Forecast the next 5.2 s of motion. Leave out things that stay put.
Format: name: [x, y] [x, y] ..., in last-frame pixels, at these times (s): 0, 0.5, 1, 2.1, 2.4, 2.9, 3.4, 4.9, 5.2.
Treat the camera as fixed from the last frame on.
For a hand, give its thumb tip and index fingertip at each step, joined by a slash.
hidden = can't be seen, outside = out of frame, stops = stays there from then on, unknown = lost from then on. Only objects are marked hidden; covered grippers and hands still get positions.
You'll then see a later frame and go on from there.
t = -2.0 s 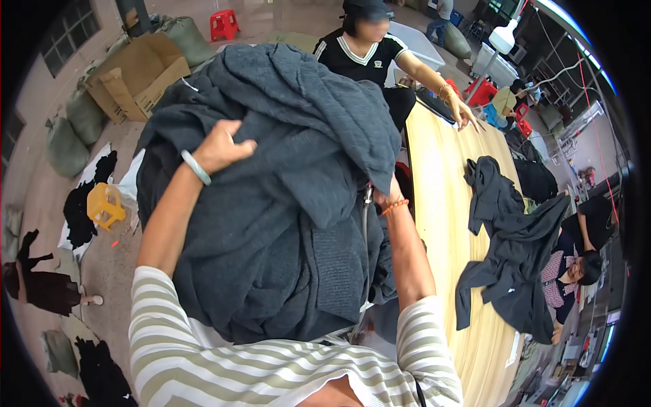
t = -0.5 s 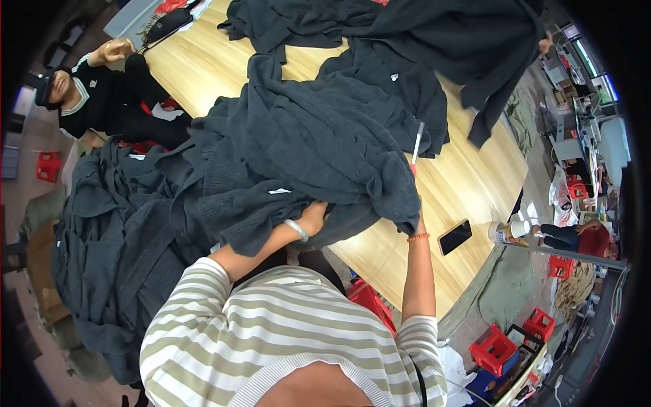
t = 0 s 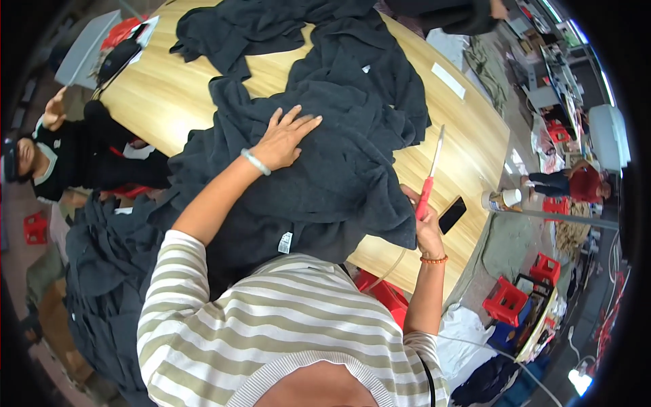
red air blow gun: [424, 197] [408, 208] [526, 293] [549, 302] [548, 291] [543, 287] [519, 272] [461, 199] [418, 135]
bundle of dark gray cardigans: [305, 178] [336, 182] [318, 166] [312, 183] stops
left hand: [299, 145]/[319, 119] [351, 248]/[389, 196] [352, 231]/[364, 213] unknown
right hand: [402, 209]/[403, 191] [393, 228]/[393, 206] [520, 283]/[514, 286] [544, 286]/[538, 290] [540, 281]/[533, 286] [535, 281]/[530, 284] [508, 268]/[503, 272] [423, 243]/[436, 212] [372, 183]/[409, 154]

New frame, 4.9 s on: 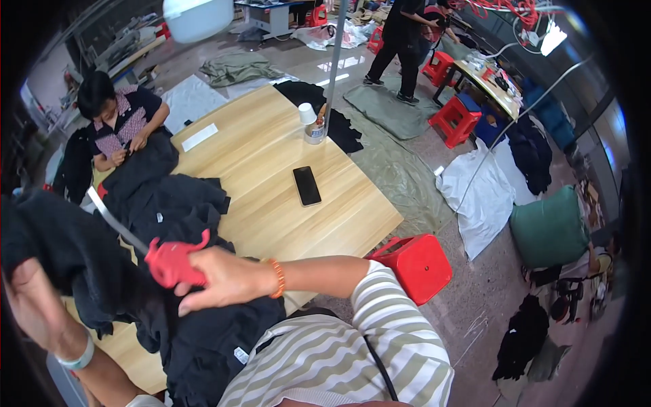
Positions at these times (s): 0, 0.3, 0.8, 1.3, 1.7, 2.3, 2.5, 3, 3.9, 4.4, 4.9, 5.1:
red air blow gun: [173, 263] [146, 266] [147, 284] [199, 161] [226, 292] [279, 254] [275, 248] [296, 276] [241, 274] [234, 279] [270, 279] [278, 274]
dark gray buttoned cardigan: hidden [70, 257] [91, 272] [111, 285] [169, 281] [198, 253] [164, 257] [173, 272] [164, 283] [164, 281] [170, 286] [173, 286]
right hand: [188, 312]/[180, 285] [168, 312]/[161, 273] [170, 336]/[143, 295] [189, 188]/[194, 187] [235, 324]/[222, 299] [278, 281]/[284, 271] [283, 267]/[279, 255] [314, 275]/[313, 273] [246, 278]/[239, 268] [242, 283]/[240, 273] [278, 282]/[276, 271] [288, 281]/[285, 271]

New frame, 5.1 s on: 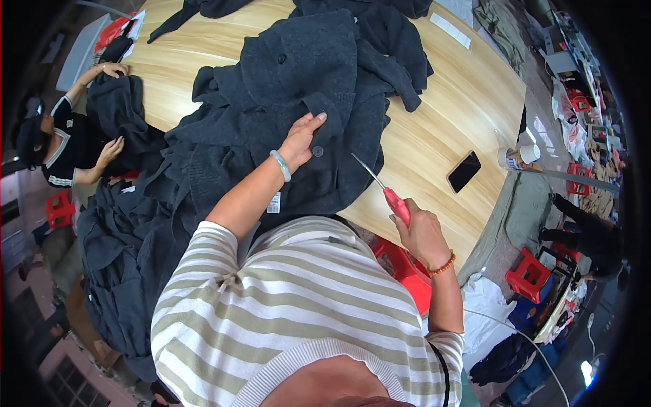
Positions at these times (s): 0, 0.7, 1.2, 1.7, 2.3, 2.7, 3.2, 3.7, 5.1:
red air blow gun: [396, 203] [415, 194] [415, 166] [393, 132] [410, 164] [398, 147] [317, 142] [334, 137] [381, 14]
dark gray buttoned cardigan: [310, 79] [329, 83] [288, 61] [223, 47] [154, 43] stops
dark gray buttoned cardigan: hidden hidden hidden [283, 114] [321, 100] [282, 132] [277, 95] [311, 75] [270, 78]
left hand: [325, 115]/[327, 115] [300, 161]/[289, 139] outside unknown
right hand: [395, 219]/[402, 210] [411, 203]/[412, 193] [408, 172]/[407, 161] [375, 135]/[382, 148] [397, 167]/[394, 178] [384, 154]/[382, 160] [298, 169]/[301, 146] [323, 148]/[319, 144] [367, 62]/[369, 49]

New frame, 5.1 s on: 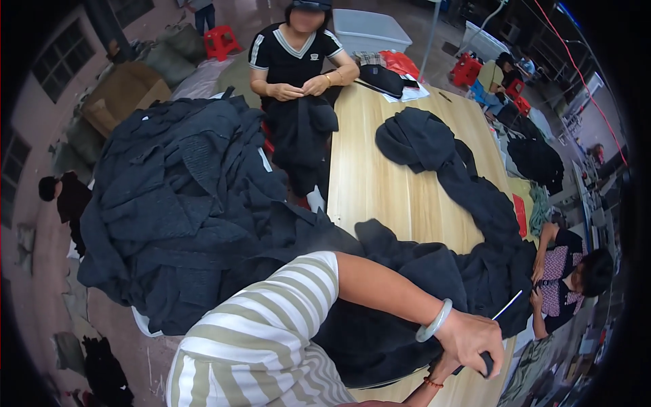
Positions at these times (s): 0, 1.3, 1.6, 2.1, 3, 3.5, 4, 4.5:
red air blow gun: [486, 328] [428, 372] [376, 369] [425, 350] [391, 382] [390, 344] [390, 366] [371, 394]
dark gray buttoned cardigan: [412, 290] [406, 293] [403, 298] [423, 313] [397, 290] [398, 286] [400, 293] [396, 300]
left hand: [478, 372]/[484, 373] [418, 209]/[429, 216] [369, 302]/[378, 295] [434, 303]/[437, 305] [381, 267]/[380, 267] [389, 272]/[388, 268] [396, 284]/[397, 291] [392, 321]/[388, 318]
right hand: [445, 339]/[455, 334] [423, 387]/[438, 378] [372, 373]/[380, 375] [398, 347]/[421, 349] [386, 389]/[396, 389] [384, 352]/[396, 347] [378, 373]/[391, 368] [363, 401]/[376, 396]

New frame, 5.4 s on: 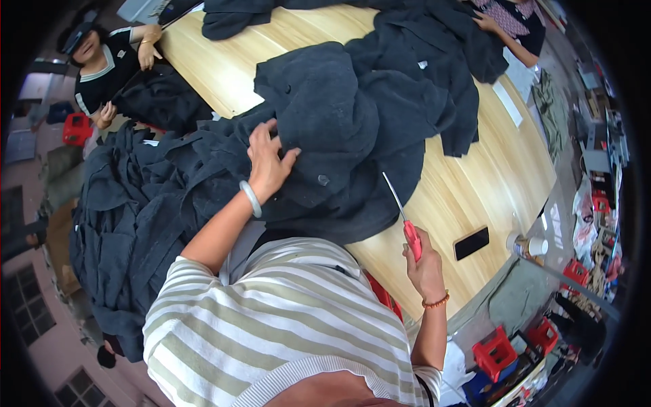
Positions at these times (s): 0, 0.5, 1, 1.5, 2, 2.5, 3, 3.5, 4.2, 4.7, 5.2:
red air blow gun: [412, 238] [406, 205] [417, 185] [418, 168] [410, 185] [425, 160] [404, 219] [456, 244] [407, 262] [429, 162] [564, 190]
dark gray buttoned cardigan: [315, 117] [306, 80] [268, 64] [239, 54] stops
dark gray buttoned cardigan: hidden [372, 150] [372, 150] [354, 142] [341, 173] [348, 178] [353, 181] [370, 202] [346, 181] [360, 165] [424, 108]
left hand: [300, 152]/[291, 141] outside unknown
right hand: [411, 250]/[414, 229] [405, 214]/[405, 196] [403, 187]/[408, 197] [403, 172]/[399, 178] [385, 200]/[399, 195] [408, 175]/[411, 173] [388, 241]/[391, 236] [426, 252]/[436, 233] [395, 286]/[394, 273] [407, 167]/[417, 173] [533, 179]/[538, 178]

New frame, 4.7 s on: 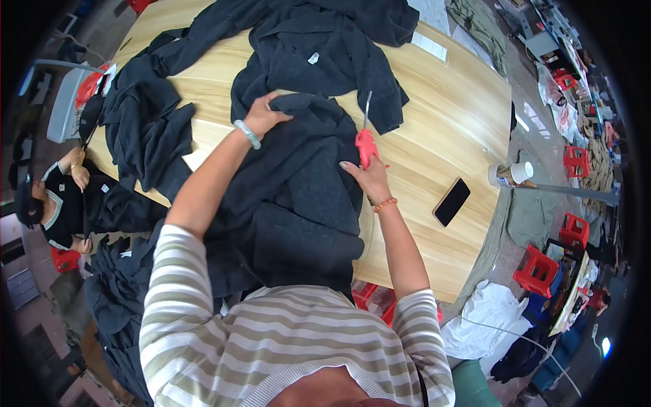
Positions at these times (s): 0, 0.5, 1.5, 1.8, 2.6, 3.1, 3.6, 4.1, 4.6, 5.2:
red air blow gun: [365, 148] [514, 119] [375, 182] [401, 188] [333, 242] [298, 240] [337, 271] [357, 292] [358, 306] [365, 297]
dark gray buttoned cardigan: [300, 188] [286, 133] [295, 190] [288, 187] [286, 181] [284, 182] [284, 189] [284, 192] [285, 191] [291, 196]
left hand: [296, 114]/[294, 98] [105, 89]/[89, 93] [237, 170]/[251, 132] [220, 120]/[219, 114] [233, 206]/[229, 202] [231, 199]/[232, 200] [260, 234]/[259, 232] [281, 257]/[275, 255] [293, 254]/[291, 247] [319, 294]/[316, 288]
right hand: [346, 165]/[360, 164] [468, 126]/[474, 122] [360, 208]/[374, 183] [382, 205]/[402, 191] [338, 252]/[343, 240] [304, 252]/[307, 240] [340, 284]/[343, 272] [360, 303]/[362, 291] [363, 316]/[368, 304] [361, 305]/[362, 295]

